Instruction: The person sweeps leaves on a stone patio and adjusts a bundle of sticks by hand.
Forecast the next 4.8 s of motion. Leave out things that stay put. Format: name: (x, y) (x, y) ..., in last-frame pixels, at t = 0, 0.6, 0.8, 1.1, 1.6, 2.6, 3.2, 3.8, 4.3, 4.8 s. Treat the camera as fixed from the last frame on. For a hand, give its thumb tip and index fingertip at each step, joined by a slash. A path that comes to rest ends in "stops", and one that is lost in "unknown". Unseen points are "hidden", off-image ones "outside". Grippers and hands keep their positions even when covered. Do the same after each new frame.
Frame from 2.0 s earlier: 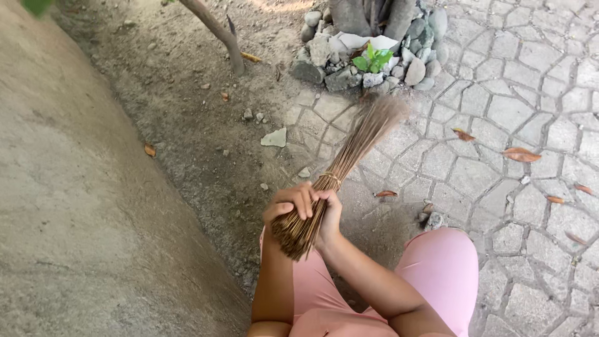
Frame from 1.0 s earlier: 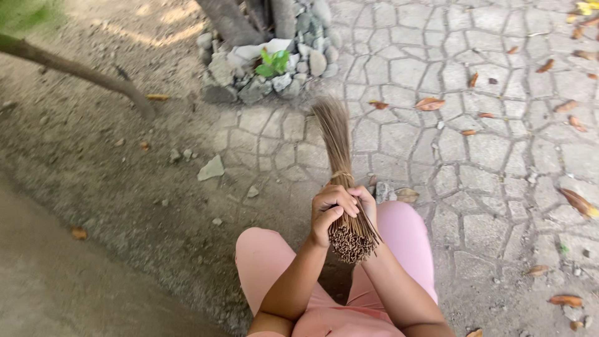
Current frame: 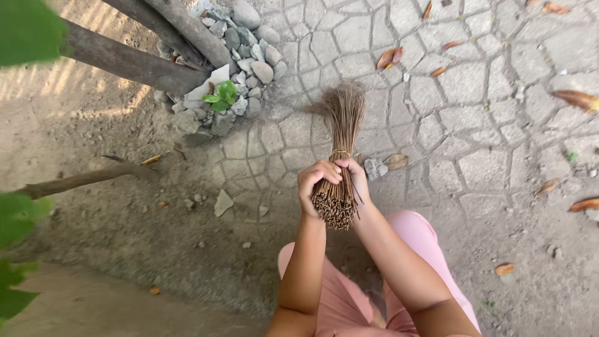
stick broom (tied bundle of thin sticks): (342, 150) (313, 198) (335, 216) (391, 181) (419, 205) (452, 214) (533, 212) (528, 198) (476, 199) (513, 206)
left hand: (317, 174)/(335, 181) (318, 241)/(337, 253) (342, 259)/(358, 271) (413, 303)/(417, 321) (455, 282)/(454, 301) (425, 275)/(425, 251) (521, 317)/(490, 254) (542, 290)/(503, 239) (512, 293)/(463, 244) (531, 303)/(486, 242)
right hand: (341, 159)/(342, 168) (327, 217)/(326, 230) (344, 238)/(346, 249) (405, 254)/(377, 233) (425, 257)/(411, 251) (454, 267)/(421, 251) (498, 270)/(465, 245) (523, 253)/(485, 242) (520, 253)/(475, 236) (502, 265)/(465, 252)

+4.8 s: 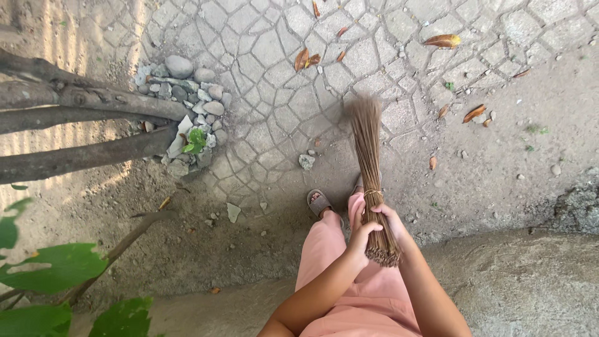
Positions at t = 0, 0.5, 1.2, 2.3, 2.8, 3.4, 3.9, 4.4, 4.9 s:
stick broom (tied bundle of thin sticks): (372, 178) (415, 160) (384, 168) (477, 145) (493, 140) (456, 66) (435, 7) (360, 58) (373, 53)
left hand: (377, 225)/(364, 201) (402, 215)/(393, 188) (400, 205)/(382, 187) (429, 179)/(422, 169) (432, 138)/(430, 147) (407, 94)/(422, 105) (388, 52)/(407, 68) (373, 77)/(377, 90) (409, 67)/(406, 70)
right hand: (375, 208)/(361, 206) (406, 192)/(396, 191) (386, 191)/(375, 191) (463, 179)/(447, 167) (476, 140)/(460, 137) (433, 91)/(420, 91) (413, 55)/(402, 59) (365, 80)/(360, 87) (388, 74)/(382, 86)

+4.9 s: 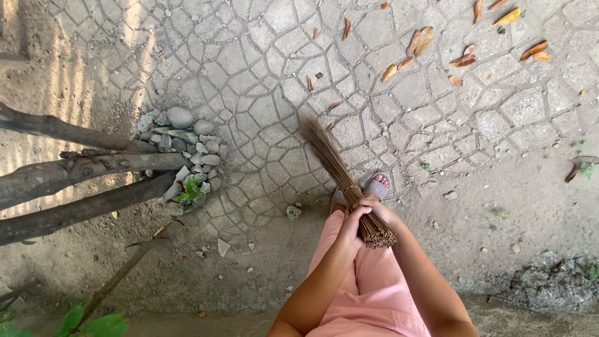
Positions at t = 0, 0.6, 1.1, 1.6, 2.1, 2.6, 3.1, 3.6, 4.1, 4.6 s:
stick broom (tied bundle of thin sticks): (344, 180) (353, 174) (341, 157) (385, 116) (319, 84) (436, 73) (489, 68) (445, 112) (565, 86) (567, 105)
left hand: (370, 209)/(371, 200) (380, 208)/(375, 197) (347, 207)/(349, 195) (355, 160)/(357, 153) (330, 114)/(328, 110) (362, 91)/(365, 88) (509, 43)/(525, 40) (596, 4)/outside outside outside
right hand: (357, 199)/(352, 205) (369, 202)/(360, 204) (340, 195)/(340, 189) (359, 148)/(356, 149) (322, 108)/(316, 114) (411, 112)/(406, 110) (478, 95)/(458, 102) (458, 143)/(441, 152) (526, 131)/(529, 121) (556, 138)/(531, 143)

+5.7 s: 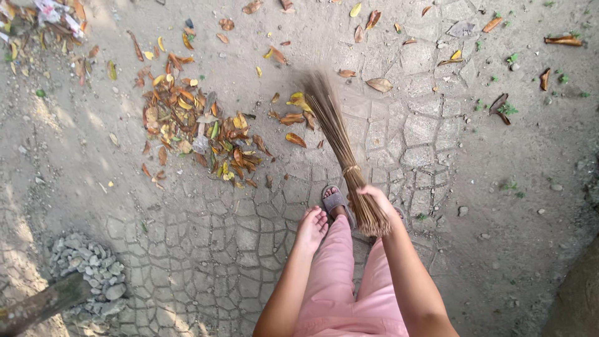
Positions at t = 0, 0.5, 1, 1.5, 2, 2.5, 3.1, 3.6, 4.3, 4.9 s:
stick broom (tied bundle of thin sticks): (345, 157) (375, 149) (353, 166) (263, 158) (312, 191) (335, 173) (550, 187) (572, 147) (583, 114) (553, 94)
left hand: (318, 211)/(316, 209) (334, 198)/(337, 195) (330, 207)/(333, 193) (284, 201)/(269, 182) (292, 216)/(294, 201) (357, 217)/(340, 199) (478, 185)/(476, 178) (511, 182)/(500, 187) (543, 149)/(548, 159) (540, 119)/(536, 133)
right hand: (361, 191)/(351, 196) (364, 169)/(359, 173) (332, 197)/(333, 191) (279, 188)/(276, 191) (300, 207)/(297, 209) (347, 209)/(337, 200) (529, 197)/(513, 194) (588, 202)/(565, 182) outside/(575, 152) (595, 131)/(563, 125)

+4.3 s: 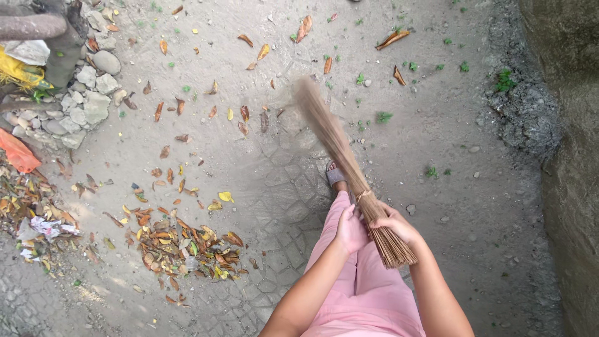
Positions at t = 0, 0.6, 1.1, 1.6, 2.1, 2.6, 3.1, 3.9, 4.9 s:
stick broom (tied bundle of thin sticks): (354, 176) (342, 156) (427, 74) (333, 100) outside (308, 50) outside outside outside
left hand: (353, 205)/(370, 202) (344, 179)/(358, 179) (367, 141)/(381, 139) (364, 126)/(378, 117) (381, 60)/(392, 53) (340, 70)/(353, 64) (334, 18)/(347, 16) outside outside
right hand: (376, 220)/(371, 201) (366, 187)/(358, 178) (405, 112)/(408, 107) (367, 116)/(356, 115) outside (349, 50)/(340, 57) outside outside outside

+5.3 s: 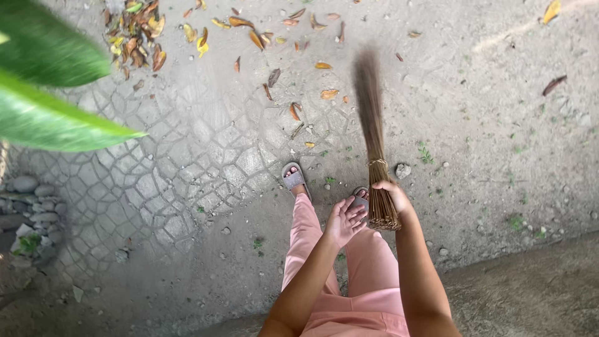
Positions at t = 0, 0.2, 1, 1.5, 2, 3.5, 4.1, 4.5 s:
stick broom (tied bundle of thin sticks): (375, 150) (370, 167) (267, 176) (207, 110) (249, 95) (274, 3) (274, 14) outside
left hand: (343, 202)/(354, 199) (337, 203)/(352, 200) (246, 193)/(258, 186) (197, 157)/(205, 141) (220, 128)/(237, 126) (255, 33)/(266, 42) (249, 26)/(255, 46) (260, 10)/(274, 26)
right hand: (377, 184)/(372, 185) (354, 185)/(351, 187) (250, 186)/(246, 187) (216, 149)/(217, 145) (239, 109)/(239, 115) (253, 29)/(267, 32) (257, 40)/(271, 44) (296, 20)/(312, 23)

